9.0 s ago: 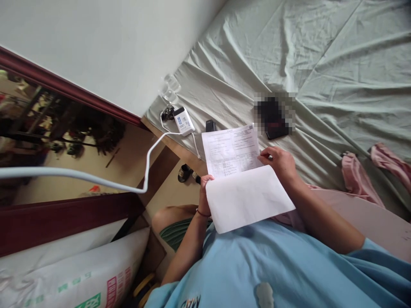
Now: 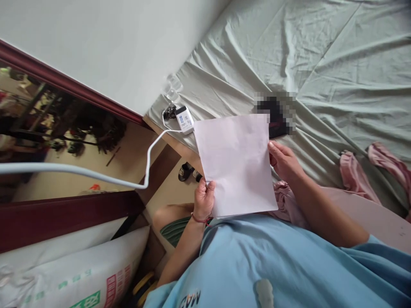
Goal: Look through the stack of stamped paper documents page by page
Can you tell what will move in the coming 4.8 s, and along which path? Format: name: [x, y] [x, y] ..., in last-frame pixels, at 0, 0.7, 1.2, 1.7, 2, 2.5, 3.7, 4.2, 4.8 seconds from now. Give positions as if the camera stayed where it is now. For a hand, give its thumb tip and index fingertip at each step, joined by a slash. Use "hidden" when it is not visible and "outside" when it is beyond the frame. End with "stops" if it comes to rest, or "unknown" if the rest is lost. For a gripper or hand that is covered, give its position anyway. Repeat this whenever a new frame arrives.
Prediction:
stack of stamped paper documents: [238, 167] [244, 172] [246, 173] [247, 176] [248, 177] [248, 175] [244, 173] stops
left hand: [213, 182]/[216, 176] [217, 163]/[217, 160] [222, 163]/[221, 157] [217, 152]/[215, 141] [218, 150]/[213, 145] [220, 149]/[220, 146] [216, 149]/[211, 150] [211, 146]/[212, 146] [205, 150]/[213, 137]
right hand: [268, 143]/[261, 148] [267, 146]/[256, 145] [262, 151]/[255, 160] [259, 153]/[258, 158] [262, 148]/[256, 149] [263, 148]/[256, 151] [261, 152]/[261, 159] stops

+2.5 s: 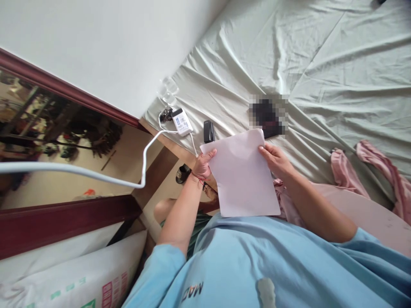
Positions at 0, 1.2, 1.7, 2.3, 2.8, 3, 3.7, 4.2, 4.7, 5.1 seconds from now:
stack of stamped paper documents: [244, 175] [241, 172] [241, 172] [243, 172] [241, 171] [243, 171] [241, 164] [235, 164] stops
left hand: [216, 150]/[216, 147] [212, 150]/[208, 151] [208, 147]/[209, 147] [202, 151]/[209, 138] [203, 153]/[209, 138] [199, 157]/[197, 146] [211, 171]/[216, 172] [211, 171]/[210, 182] [212, 171]/[213, 180] [212, 172]/[215, 177]
right hand: [257, 148]/[251, 151] [256, 151]/[257, 159] [258, 150]/[257, 157] [258, 150]/[257, 157] [257, 150]/[257, 157] [254, 151]/[256, 157] [261, 145]/[260, 150] [255, 152]/[257, 155] stops

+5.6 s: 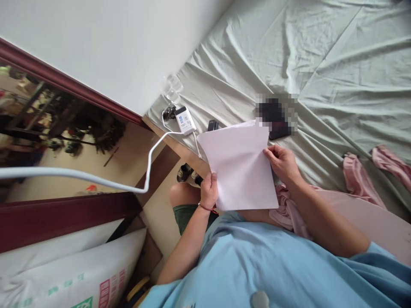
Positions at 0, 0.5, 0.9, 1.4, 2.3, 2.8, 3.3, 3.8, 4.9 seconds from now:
stack of stamped paper documents: [240, 168] [241, 168] [243, 169] [242, 169] [242, 168] [242, 169] [244, 170] [245, 169] [238, 183]
left hand: [215, 173]/[216, 181] [215, 174]/[214, 184] [215, 173]/[215, 182] [216, 173]/[215, 183] [216, 174]/[214, 184] [216, 173]/[215, 184] [217, 176]/[214, 186] [218, 175]/[214, 185] [219, 175]/[211, 164]
right hand: [264, 150]/[265, 156] [265, 150]/[267, 155] [266, 150]/[268, 156] [266, 151]/[268, 157] [264, 150]/[267, 154] [264, 150]/[267, 152] [265, 150]/[267, 153] [267, 150]/[268, 148] [277, 210]/[272, 209]

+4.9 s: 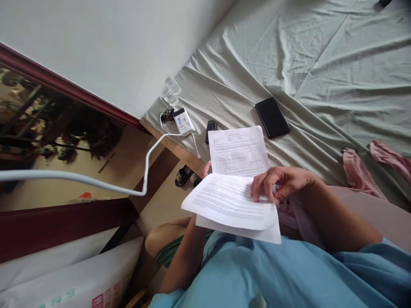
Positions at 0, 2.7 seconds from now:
left hand: [220, 175]/[211, 164] [218, 181]/[213, 178]
right hand: [281, 206]/[276, 206] [263, 149]/[264, 155]

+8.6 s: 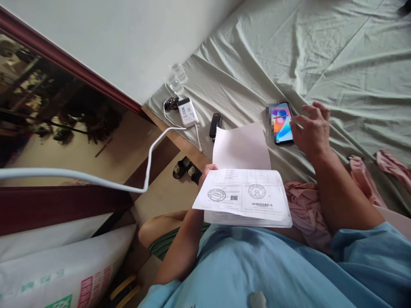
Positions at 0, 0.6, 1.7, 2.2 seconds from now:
right hand: [293, 123]/[287, 116] [282, 128]/[279, 129] [281, 129]/[278, 130] [289, 123]/[284, 122]

